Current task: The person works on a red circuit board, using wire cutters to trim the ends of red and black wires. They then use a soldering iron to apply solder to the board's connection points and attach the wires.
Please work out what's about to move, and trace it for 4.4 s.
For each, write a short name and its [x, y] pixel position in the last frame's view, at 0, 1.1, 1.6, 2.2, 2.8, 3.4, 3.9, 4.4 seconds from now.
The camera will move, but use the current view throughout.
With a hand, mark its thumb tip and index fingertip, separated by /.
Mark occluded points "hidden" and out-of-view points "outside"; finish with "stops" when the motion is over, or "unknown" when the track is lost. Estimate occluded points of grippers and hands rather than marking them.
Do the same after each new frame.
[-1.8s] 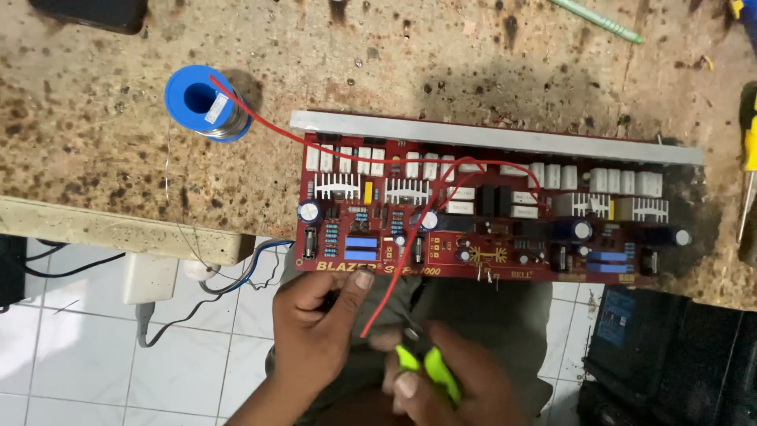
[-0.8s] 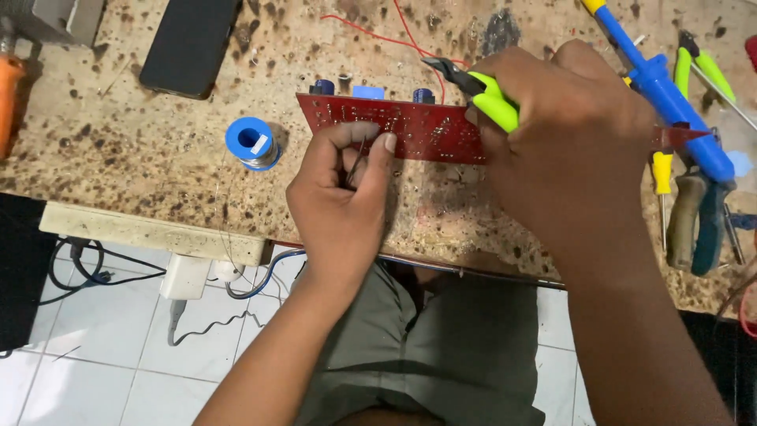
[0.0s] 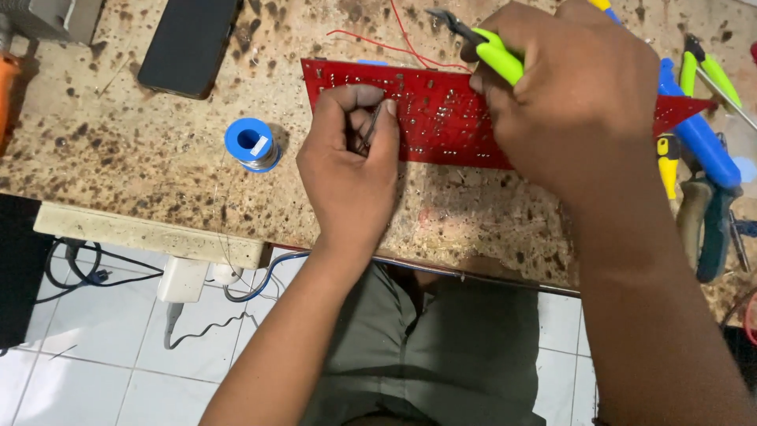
red circuit board with red leads: [487, 118] [479, 101] [474, 99] [474, 96] stops
green-handled wire cutters: [487, 50] [497, 24] [417, 133] [408, 115] [408, 114] [409, 126] [406, 114] [410, 114]
short black wire: [370, 128] [350, 73] [357, 80] [361, 77] stops
left hand: [385, 103]/[381, 102] [378, 65]/[354, 34] [377, 66]/[353, 31] [385, 61]/[355, 25] stops
right hand: [487, 78]/[503, 69] [479, 54]/[471, 28] [405, 121]/[398, 138] [401, 104]/[390, 116] [402, 105]/[389, 114] [403, 122]/[391, 119] [400, 108]/[391, 122] [406, 104]/[392, 111]

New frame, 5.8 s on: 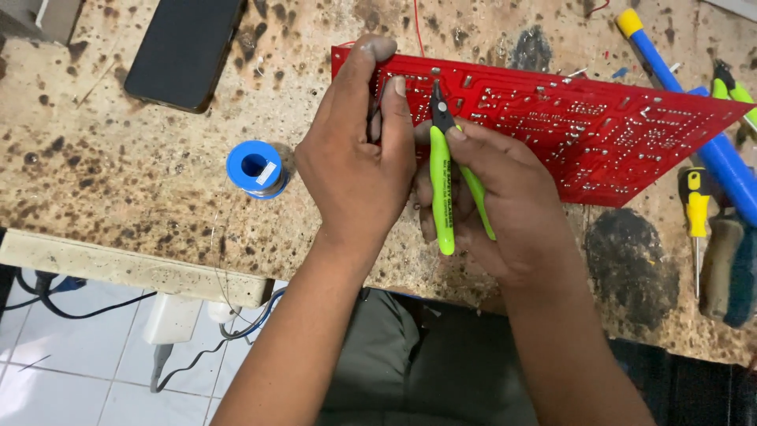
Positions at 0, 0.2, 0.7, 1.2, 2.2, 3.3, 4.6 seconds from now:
red circuit board with red leads: [522, 130] [524, 131] [531, 203] [500, 265] [489, 269] [488, 276] [488, 276]
green-handled wire cutters: [451, 160] [452, 159] [548, 317] [451, 391] [407, 377] outside outside
left hand: [387, 85]/[382, 47] [388, 83]/[379, 47] [411, 215]/[399, 212] [388, 328]/[371, 328] [374, 334]/[366, 328] [401, 373]/[411, 386] outside
right hand: [447, 137]/[413, 139] [447, 134]/[413, 140] [556, 317]/[533, 269] [450, 402]/[408, 361] [413, 370]/[368, 359] outside outside/[500, 409]

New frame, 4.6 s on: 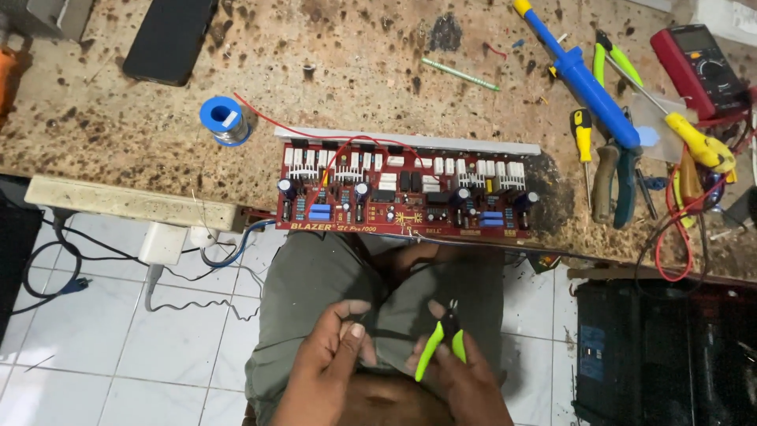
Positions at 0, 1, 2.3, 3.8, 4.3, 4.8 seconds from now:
green-handled wire cutters: [446, 337] [410, 358] [405, 369] [414, 379] [407, 363] [429, 344]
short black wire: [355, 318] [369, 349] [368, 354] [380, 361] [384, 349] [383, 345]
left hand: [358, 327]/[367, 309] [377, 350]/[369, 367] [370, 355]/[374, 371] [383, 362]/[374, 376] [388, 358]/[369, 382] [376, 349]/[352, 376]
right hand: [441, 342]/[438, 311] [414, 363]/[395, 325] [400, 370]/[399, 325] [404, 380]/[387, 339] [389, 359]/[393, 326] [416, 347]/[401, 337]

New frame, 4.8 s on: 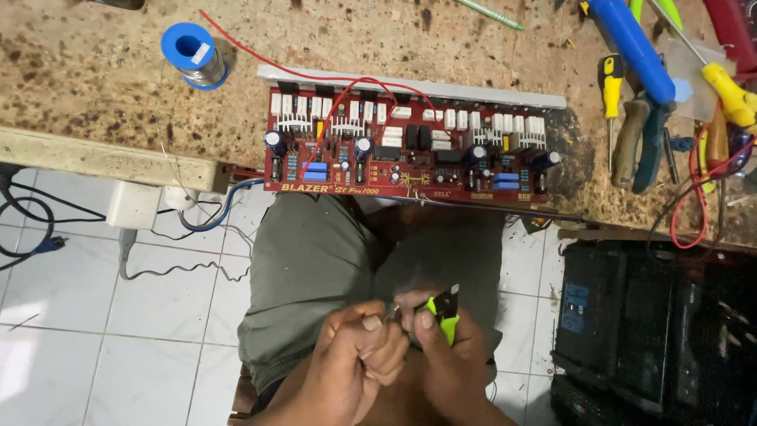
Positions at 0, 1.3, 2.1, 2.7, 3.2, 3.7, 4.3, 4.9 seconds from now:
green-handled wire cutters: [440, 317] [431, 336] [613, 170] [601, 151] stops
short black wire: [388, 316] [376, 301] [347, 284] [351, 259] [368, 243] [369, 244] [357, 258] [360, 256]
left hand: [382, 321]/[354, 348] [372, 314]/[403, 296] [343, 293]/[352, 286] [354, 267]/[359, 265] [371, 252]/[365, 246] [361, 244]/[349, 250] [348, 254]/[327, 270] [362, 250]/[348, 267]
right hand: [424, 318]/[405, 305] [440, 292]/[418, 287] [585, 112]/[589, 106] [415, 286]/[422, 241] [404, 242]/[397, 232] [385, 264]/[385, 249] [378, 317]/[372, 290] [369, 260]/[362, 274]

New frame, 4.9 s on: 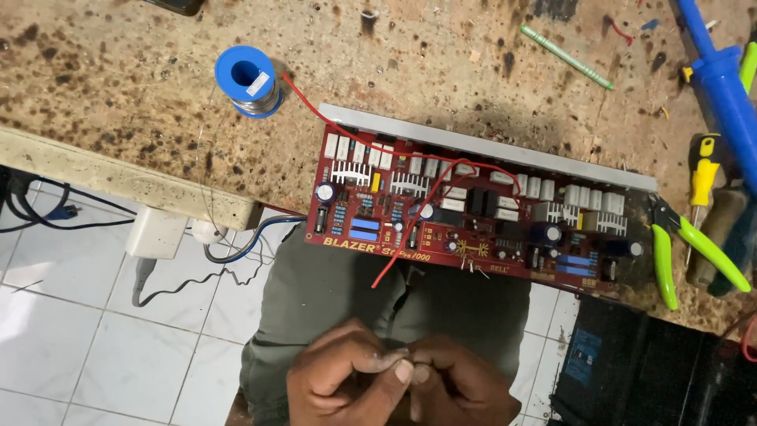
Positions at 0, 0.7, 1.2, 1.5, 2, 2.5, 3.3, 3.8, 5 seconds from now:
short black wire: [405, 354] [408, 361] [498, 352] [497, 353] [464, 367] [473, 348] [442, 285] [453, 288] [425, 286]
left hand: [412, 356]/[392, 373] [403, 345]/[385, 358] [401, 341]/[405, 342] [436, 356]/[438, 354] [436, 369]/[432, 373] [418, 359]/[409, 370] [374, 280]/[373, 289] [364, 264]/[366, 270] [369, 267]/[379, 265]
right hand: [413, 358]/[399, 364] [415, 405]/[410, 383] [472, 347]/[468, 353] [463, 350]/[465, 354] [432, 372]/[447, 366] [425, 365]/[435, 352] [405, 256]/[416, 244] [426, 239]/[427, 234] [400, 244]/[404, 232]

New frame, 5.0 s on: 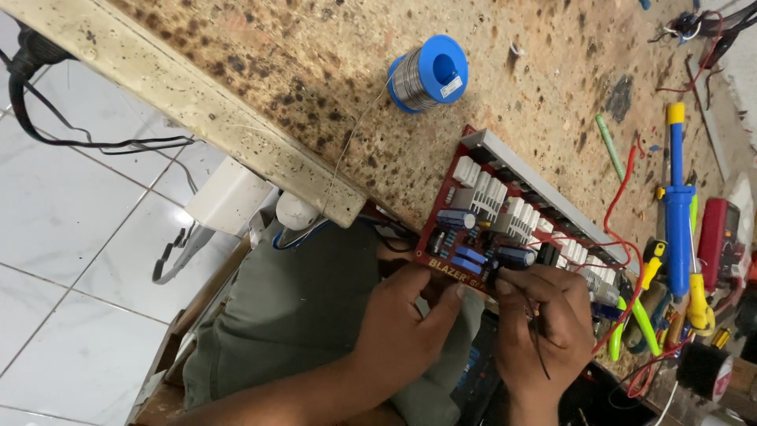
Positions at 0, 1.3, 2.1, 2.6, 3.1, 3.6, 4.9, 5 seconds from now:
short black wire: [532, 331] [553, 367] [549, 412] [559, 399] [566, 387] [525, 384] [534, 361] [530, 362]
left hand: [458, 294]/[455, 291] [471, 335]/[481, 315] [497, 393]/[491, 401] [501, 385]/[496, 387] [495, 368]/[490, 370] [491, 362]/[488, 360] [508, 353]/[501, 353] [507, 351]/[499, 357]
right hand: [509, 285]/[510, 273] [509, 329]/[514, 323] [535, 408]/[539, 390] [538, 387]/[524, 391] [524, 387]/[519, 384] [522, 382]/[508, 372] [523, 367]/[518, 348] [520, 371]/[515, 347]

